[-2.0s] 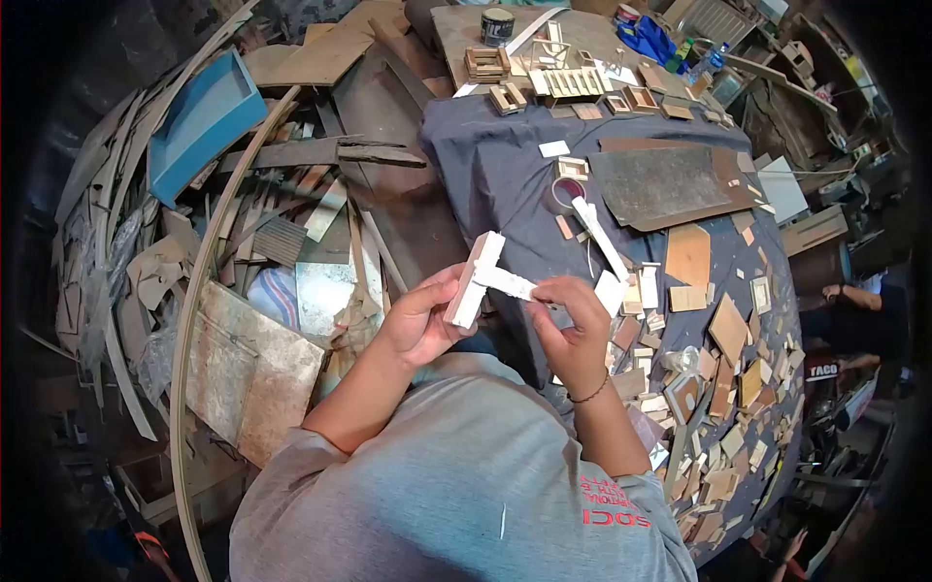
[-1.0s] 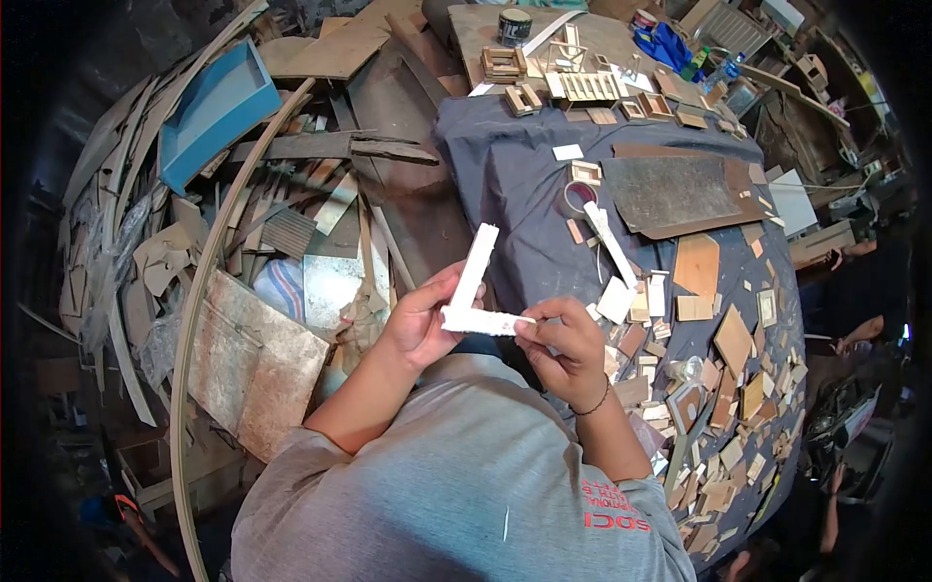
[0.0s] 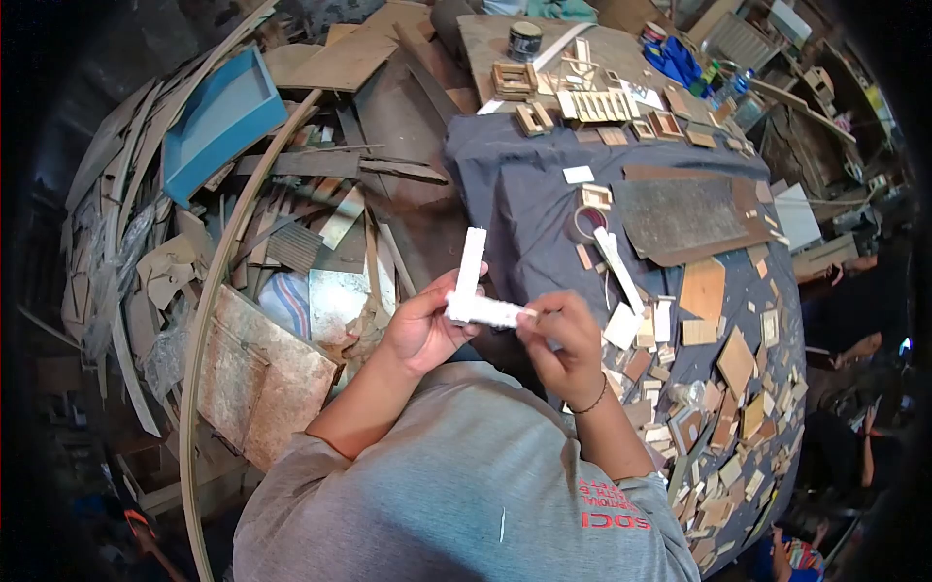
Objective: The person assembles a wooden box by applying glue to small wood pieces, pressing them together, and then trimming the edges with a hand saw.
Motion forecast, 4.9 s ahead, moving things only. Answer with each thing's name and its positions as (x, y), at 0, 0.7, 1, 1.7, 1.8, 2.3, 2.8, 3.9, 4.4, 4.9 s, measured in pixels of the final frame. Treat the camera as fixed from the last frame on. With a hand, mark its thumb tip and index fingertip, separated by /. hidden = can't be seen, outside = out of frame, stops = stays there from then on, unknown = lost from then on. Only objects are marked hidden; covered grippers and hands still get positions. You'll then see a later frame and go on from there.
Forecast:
layered wooden block with glued edge: (469, 274) (390, 253) (373, 242) (353, 229) (351, 231) (334, 234) (338, 240) (345, 252) (340, 244) (331, 245)
flat glue spreader stick: (489, 311) (423, 209) (394, 218) (377, 216) (376, 207) (358, 213) (353, 233) (366, 190) (355, 232) (342, 269)
left hand: (447, 284)/(482, 266) (364, 258)/(403, 237) (349, 251)/(380, 227) (332, 243)/(364, 215) (328, 247)/(357, 215) (316, 248)/(333, 221) (321, 258)/(337, 228) (325, 264)/(341, 232) (319, 258)/(336, 231) (321, 260)/(333, 235)
right hand: (527, 336)/(525, 322) (456, 225)/(457, 216) (427, 229)/(422, 218) (412, 222)/(405, 210) (411, 215)/(406, 202) (395, 219)/(387, 205) (391, 234)/(380, 221) (401, 200)/(400, 193) (387, 230)/(388, 222) (384, 260)/(370, 250)

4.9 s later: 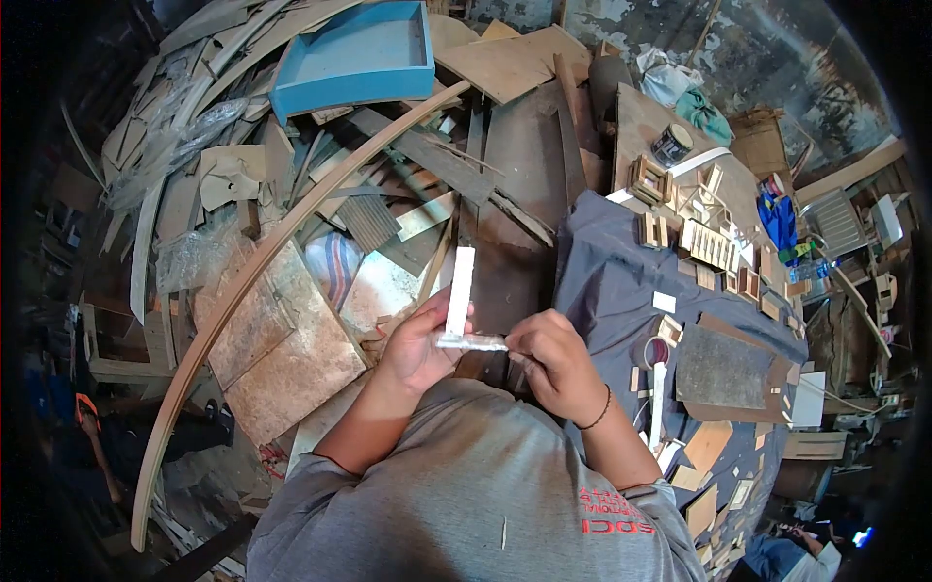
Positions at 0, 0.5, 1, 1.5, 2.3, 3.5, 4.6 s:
layered wooden block with glued edge: (459, 294) (473, 312) (472, 291) (477, 301) (494, 298) (645, 525) (636, 578)
flat glue spreader stick: (475, 342) (511, 294) (481, 330) (501, 306) (515, 325) (638, 551) outside
left hand: (442, 306)/(463, 283) (452, 316)/(475, 303) (447, 301)/(468, 288) (454, 303)/(479, 295) (472, 306)/(504, 292) (639, 521)/(647, 522) (630, 576)/(636, 577)
right hand: (521, 355)/(517, 342) (539, 330)/(546, 318) (517, 359)/(522, 349) (530, 340)/(537, 330) (542, 354)/(549, 344) (627, 571)/(633, 570) outside

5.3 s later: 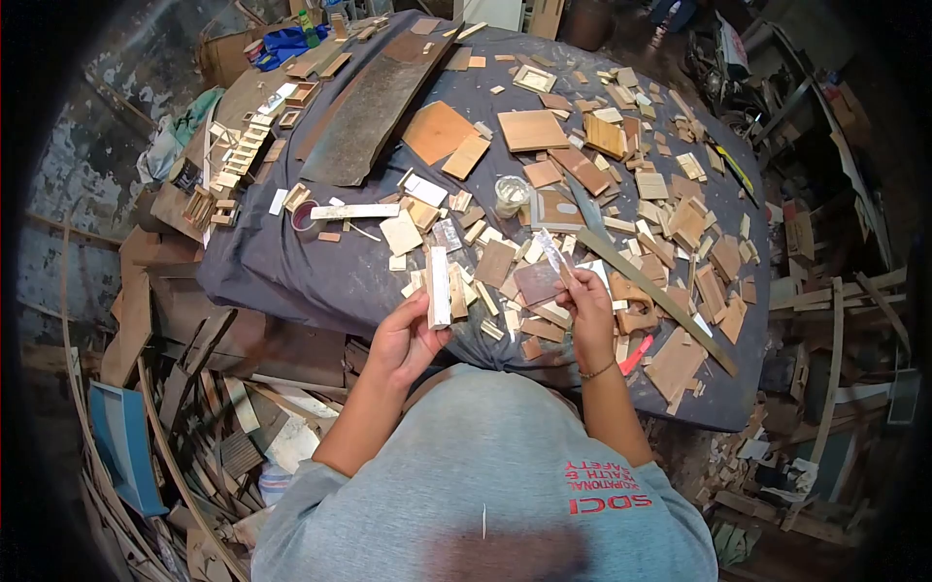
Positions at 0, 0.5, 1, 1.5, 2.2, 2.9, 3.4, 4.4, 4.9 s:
layered wooden block with glued edge: (437, 287) (417, 312) (416, 308) (403, 307) (450, 301) (458, 279) (454, 284) (468, 244) (438, 236)
flat glue spreader stick: (555, 256) (524, 184) (524, 188) (518, 189) stops
thin rectangular plywood panel: (457, 292) (457, 292) (457, 292) (457, 292) (457, 292) (457, 292) (457, 292) (437, 286) (430, 274)
narrow pale wooden block: hidden hidden hidden hidden hidden (388, 246) (393, 257) (356, 234) (356, 234)
left hand: (423, 295)/(442, 279) (405, 321)/(422, 300) (404, 317)/(420, 298) (391, 314)/(405, 299) (446, 296)/(438, 293) (423, 282)/(402, 259) (408, 285)/(397, 265) (434, 281)/(433, 268) (415, 268)/(427, 248)
right hand: (573, 279)/(567, 276) (545, 191)/(546, 188) (555, 179)/(554, 177) (531, 179)/(530, 169) (447, 314)/(451, 289) (462, 289)/(468, 280) (458, 300)/(465, 289) (468, 262)/(472, 246) (471, 255)/(463, 230)

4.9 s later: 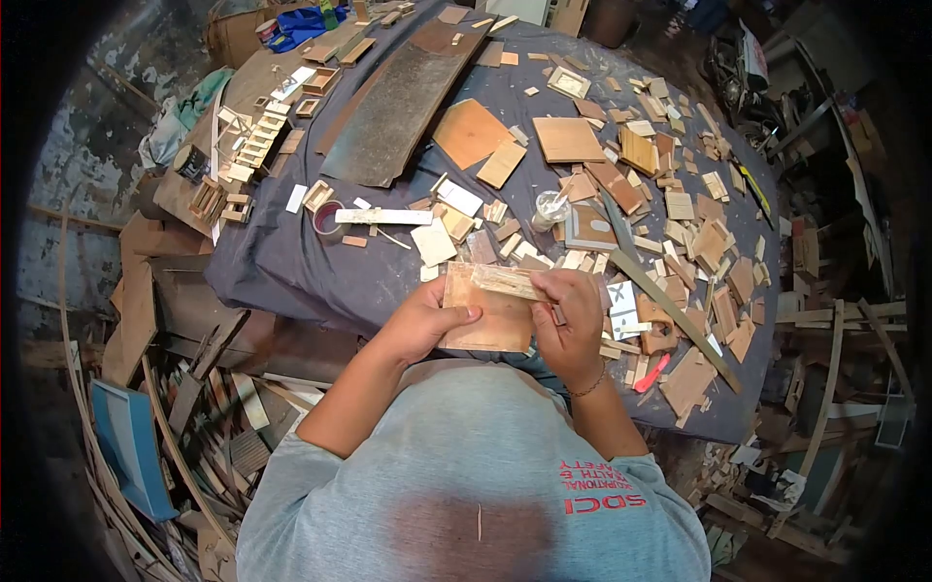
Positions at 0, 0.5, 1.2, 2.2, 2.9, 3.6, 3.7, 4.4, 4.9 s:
layered wooden block with glued edge: (510, 282) (533, 274) (534, 284) (540, 294) (559, 318) (585, 350) (585, 352) (542, 344) (538, 349)
thin rectangular plywood panel: (488, 310) (488, 305) (488, 302) (497, 311) (511, 323) (539, 347) (539, 349) (506, 333) (533, 333)
left hand: (480, 309)/(487, 284) (475, 304)/(485, 285) (478, 312)/(488, 294) (488, 320)/(493, 296) (502, 330)/(510, 309) (535, 352)/(542, 334) (535, 353)/(542, 334) (520, 347)/(465, 290) (529, 377)/(516, 340)
right hand: (541, 303)/(538, 280) (544, 310)/(554, 283) (536, 311)/(552, 283) (548, 320)/(558, 289) (564, 331)/(548, 302) (585, 351)/(570, 330) (584, 354)/(569, 333) (542, 365)/(553, 331) (549, 374)/(555, 340)

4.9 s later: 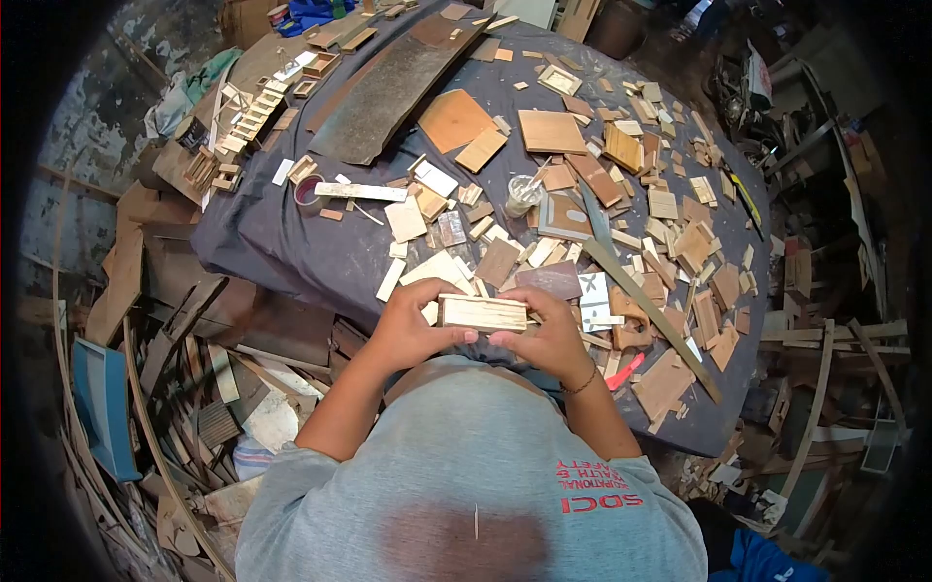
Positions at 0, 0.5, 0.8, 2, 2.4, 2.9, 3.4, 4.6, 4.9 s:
layered wooden block with glued edge: (484, 313) (480, 313) (482, 316) (464, 290) (467, 292) (467, 292) (465, 296) stops
thin rectangular plywood panel: (482, 298) (477, 298) (499, 306) (471, 333) (469, 337) (467, 339) (466, 336) (463, 330) (461, 325)
left hand: (471, 341)/(461, 302) (470, 335)/(459, 304) (477, 330)/(469, 287) (461, 310)/(460, 276) (464, 309)/(469, 280) (463, 308)/(466, 280) (454, 310)/(458, 287) (464, 312)/(455, 261) (448, 314)/(441, 282)
right hand: (493, 340)/(503, 306) (492, 335)/(501, 300) (496, 332)/(503, 297) (474, 310)/(470, 300) (476, 310)/(467, 304) (476, 312)/(467, 308) (479, 310)/(466, 303) (481, 304)/(468, 296) (481, 306)/(472, 289)

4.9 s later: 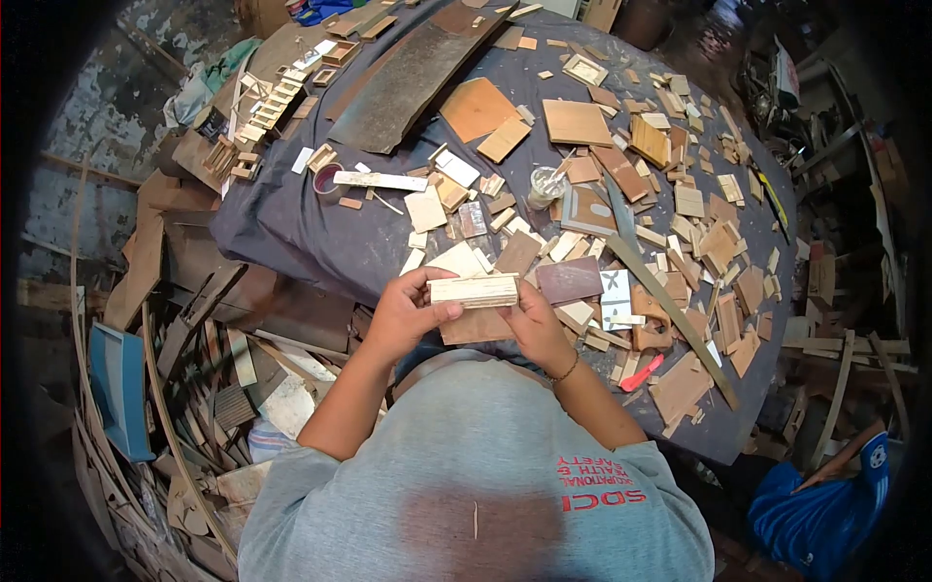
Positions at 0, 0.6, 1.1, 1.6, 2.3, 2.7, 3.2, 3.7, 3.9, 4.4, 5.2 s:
layered wooden block with glued edge: (473, 291) (479, 307) (487, 283) (459, 266) stops
thin rectangular plywood panel: (476, 320) (479, 331) (488, 319) (460, 302) stops
narrow pale wooden block: (412, 263) (412, 263) (412, 263) (407, 253) (400, 187) (407, 183) (393, 205) (399, 221) (401, 220) stops
left hand: (460, 311)/(455, 277) (466, 326)/(461, 296) (450, 302)/(440, 278) (401, 270)/(396, 252) (394, 185)/(417, 194) (401, 176)/(422, 186) (387, 199)/(406, 205) (395, 217)/(407, 220) (397, 216)/(410, 218) stops
right hand: (496, 303)/(488, 284) (493, 327)/(494, 291) (497, 287)/(501, 281) (475, 250)/(493, 239) (412, 180)/(424, 164) (567, 170)/(573, 172) (554, 168)/(557, 173) (558, 176)/(563, 177) (557, 171)/(563, 169) (551, 187)/(556, 183) (563, 169)/(568, 170)

